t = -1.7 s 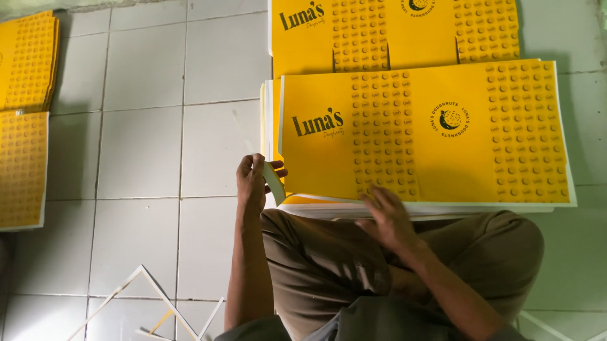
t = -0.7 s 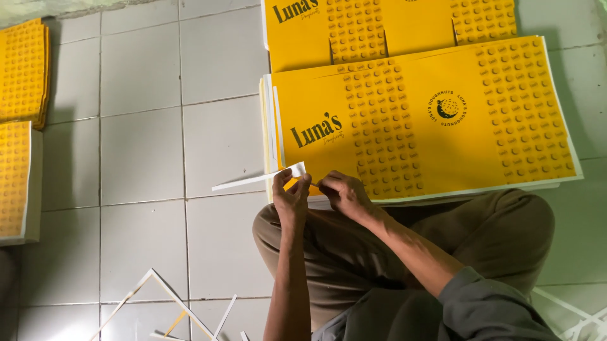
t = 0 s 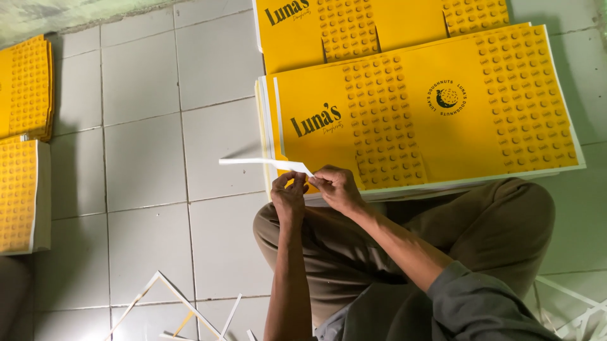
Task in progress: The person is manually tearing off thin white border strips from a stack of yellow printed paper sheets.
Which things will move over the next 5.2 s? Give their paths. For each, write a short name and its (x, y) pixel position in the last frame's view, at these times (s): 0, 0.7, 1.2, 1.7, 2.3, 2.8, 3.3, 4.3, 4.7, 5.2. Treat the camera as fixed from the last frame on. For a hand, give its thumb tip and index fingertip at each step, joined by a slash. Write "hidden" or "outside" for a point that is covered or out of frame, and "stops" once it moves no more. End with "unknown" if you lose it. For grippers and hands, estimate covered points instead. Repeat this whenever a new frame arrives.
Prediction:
yellow printed paper sheet: (414, 114) (429, 117) (417, 111) (428, 109) (430, 108) (430, 106) (421, 110) (399, 110) (402, 115) (406, 111)
thin white border strip: (292, 167) (382, 186) (383, 183) (421, 181) (432, 182) (431, 182) (435, 184) (428, 176) (431, 184) (429, 167)
left hand: (303, 172)/(300, 174) (371, 182)/(378, 184) (384, 197)/(376, 184) (437, 168)/(426, 175) (431, 166)/(421, 164) (410, 168)/(410, 168) (446, 183)/(447, 187) (438, 157)/(442, 160) (501, 154)/(498, 156) (519, 157)/(504, 158)
right hand: (313, 177)/(318, 187) (400, 205)/(399, 198) (433, 167)/(431, 173) (437, 171)/(438, 180) (442, 173)/(442, 171) (485, 168)/(478, 172) (480, 160)/(477, 168) (539, 151)/(538, 167) (551, 158)/(547, 154) (541, 168)/(533, 164)

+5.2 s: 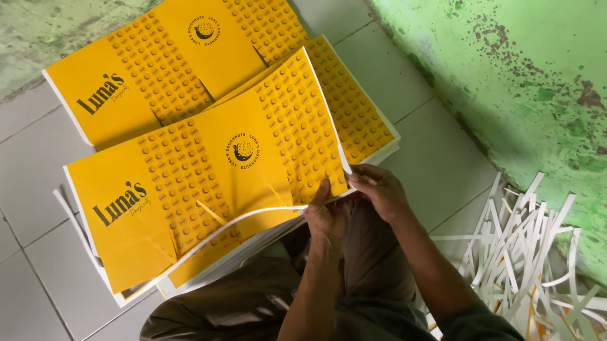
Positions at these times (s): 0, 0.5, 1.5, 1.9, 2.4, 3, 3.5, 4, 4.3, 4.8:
yellow printed paper sheet: (214, 172) (210, 177) (212, 176) (216, 170) (227, 167) (236, 169) (237, 170) (235, 165) (240, 163) (251, 159)
thin white border strip: (266, 210) (263, 219) (316, 219) (284, 242) (280, 226) (295, 219) (319, 215) (320, 203) (333, 210) (334, 205)
left hand: (326, 172)/(322, 173) (329, 180)/(321, 182) (318, 193)/(294, 173) (282, 87)/(269, 74) (293, 73)/(280, 68) (287, 74)/(275, 69) (286, 59)/(273, 58) (287, 47)/(274, 44) (286, 47)/(272, 46) (300, 64)/(272, 27)
right hand: (347, 173)/(348, 167) (347, 168)/(343, 162) (337, 156)/(332, 152) (334, 136)/(330, 130) (313, 64)/(312, 65) (339, 88)/(338, 95) (356, 109)/(356, 117) (368, 122)/(365, 122) (379, 118)/(377, 122) (409, 118)/(408, 119)

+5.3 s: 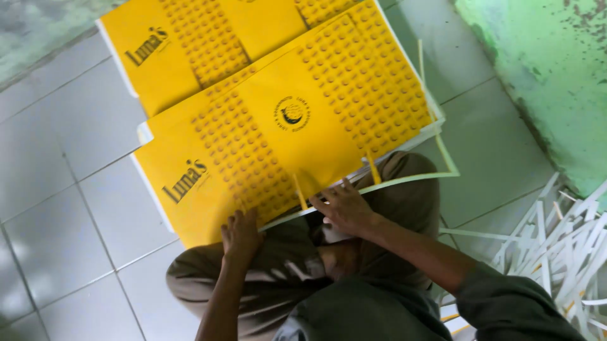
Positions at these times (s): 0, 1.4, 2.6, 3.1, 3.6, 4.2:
yellow printed paper sheet: (271, 134) (261, 134) (261, 134) (261, 137) (258, 144) (250, 73)
thin white border strip: (332, 201) (238, 168) hidden hidden hidden hidden
left hand: (265, 236)/(256, 214) (289, 243)/(244, 204) (434, 275)/(442, 266) (179, 229)/(149, 231) (162, 240)/(158, 235) (150, 171)/(144, 163)
right hand: (324, 215)/(314, 197) (264, 204)/(262, 162) unknown

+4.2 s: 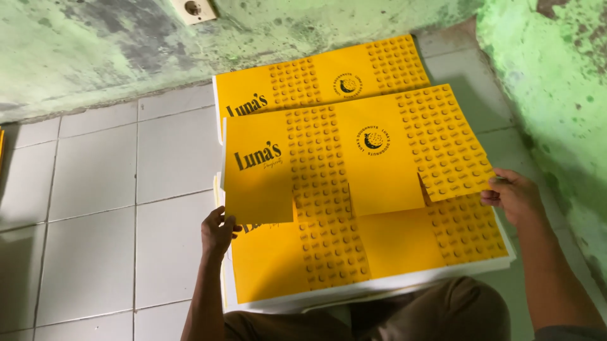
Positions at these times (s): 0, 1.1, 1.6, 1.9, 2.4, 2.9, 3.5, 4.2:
yellow printed paper sheet: (345, 157) (323, 98) (326, 97) (325, 114) stops
yellow printed paper sheet: (360, 237) (360, 237) (360, 237) (360, 237) (360, 237) (360, 207) (361, 205) (361, 221)
left hand: (230, 218)/(224, 207) (231, 166)/(228, 167) (234, 159)/(228, 159) (235, 201)/(213, 197) (247, 251)/(228, 251) (234, 251)/(229, 254) (223, 242)/(226, 244) (247, 274)/(248, 262)
right hand: (491, 181)/(495, 171) (444, 114)/(447, 115) (435, 119)/(444, 116) (443, 158)/(454, 144) (440, 263)/(458, 235) (427, 269)/(443, 246) (427, 270)/(441, 245) (259, 208)/(274, 189)

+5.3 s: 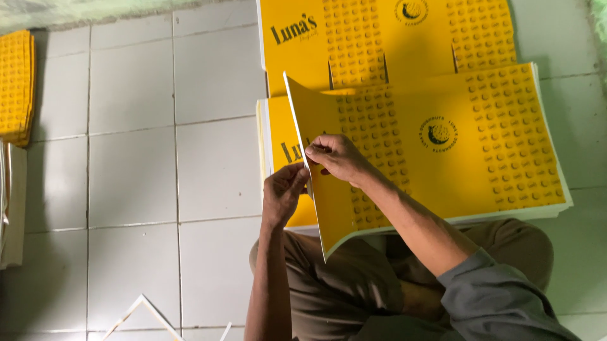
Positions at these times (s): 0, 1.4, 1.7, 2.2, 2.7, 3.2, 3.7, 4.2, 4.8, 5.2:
left hand: (306, 170)/(310, 165) (291, 158)/(294, 153) (285, 158)/(288, 155) (282, 158)/(286, 156) (283, 165)/(291, 160) (314, 201)/(308, 183) (320, 209)/(312, 188) (275, 201)/(264, 176) (286, 99)/(289, 103) (299, 92)/(308, 110)
right hand: (309, 153)/(313, 158) (303, 254)/(294, 211) (300, 248)/(293, 219) (299, 246)/(289, 228) (322, 226)/(319, 228) (325, 226)/(324, 226) (322, 223)/(326, 216) (347, 206)/(343, 209) (331, 163)/(331, 152) (324, 75)/(325, 79)

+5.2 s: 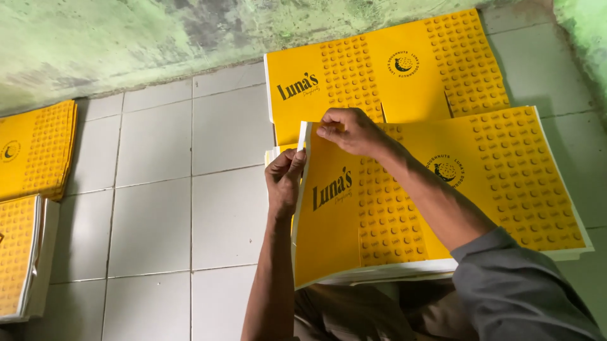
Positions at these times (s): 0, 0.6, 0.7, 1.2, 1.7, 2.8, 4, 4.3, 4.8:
yellow printed paper sheet: (414, 191) (414, 191) (414, 194) (414, 198) (411, 195) (413, 193) (412, 196) (418, 198) (417, 207)
thin white border strip: (299, 199) (290, 220) (291, 232) (296, 266) (290, 277) (284, 283) (345, 277) (353, 292) (370, 291)
left hand: (300, 149)/(309, 165) (291, 210)/(301, 221) (285, 214)/(300, 225) (296, 245)/(293, 267) (303, 270)/(301, 277) (303, 279)/(314, 286) (350, 266)/(343, 275) (360, 280)/(347, 287) (367, 283)/(369, 291)
right hand: (323, 132)/(325, 134) (335, 127)/(342, 134) (337, 128)/(345, 135) (341, 125)/(347, 131) (337, 119)/(347, 126) (333, 103)/(350, 109) (370, 282)/(369, 285) (366, 274)/(364, 277) (401, 271)/(399, 278)

